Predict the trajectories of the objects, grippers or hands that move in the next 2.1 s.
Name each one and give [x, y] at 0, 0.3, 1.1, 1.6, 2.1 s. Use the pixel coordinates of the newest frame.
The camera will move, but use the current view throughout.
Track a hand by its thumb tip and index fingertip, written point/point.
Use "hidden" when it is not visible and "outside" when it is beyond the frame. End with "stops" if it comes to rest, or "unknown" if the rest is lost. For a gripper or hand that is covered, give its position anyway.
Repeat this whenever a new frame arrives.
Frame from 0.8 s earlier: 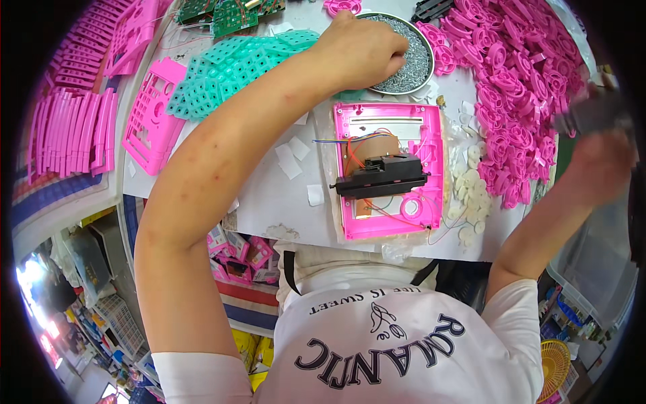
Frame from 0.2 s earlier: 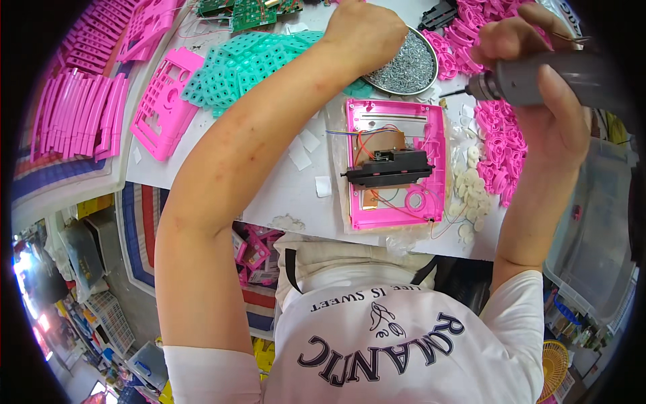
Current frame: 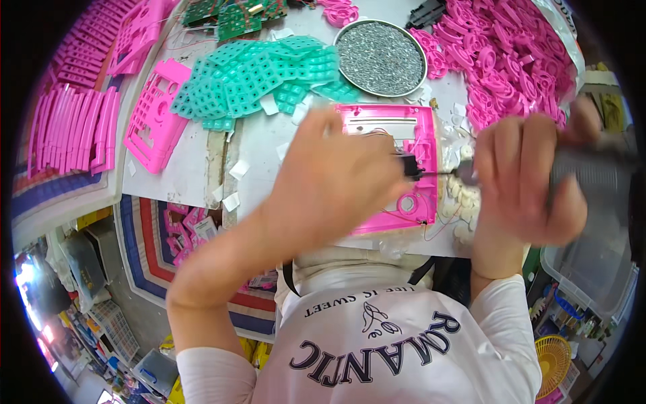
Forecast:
dark gray electric screwdriver: [575, 174] [550, 256] [514, 194] [496, 201] [502, 190]
left hand: [390, 183]/[395, 172] [370, 212]/[376, 201] [362, 198]/[353, 165] [367, 199]/[359, 168] [366, 200]/[362, 176]
right hand: [569, 192]/[572, 90] [503, 312]/[542, 255] [436, 200]/[455, 120] [387, 211]/[412, 146] [420, 256]/[396, 107]

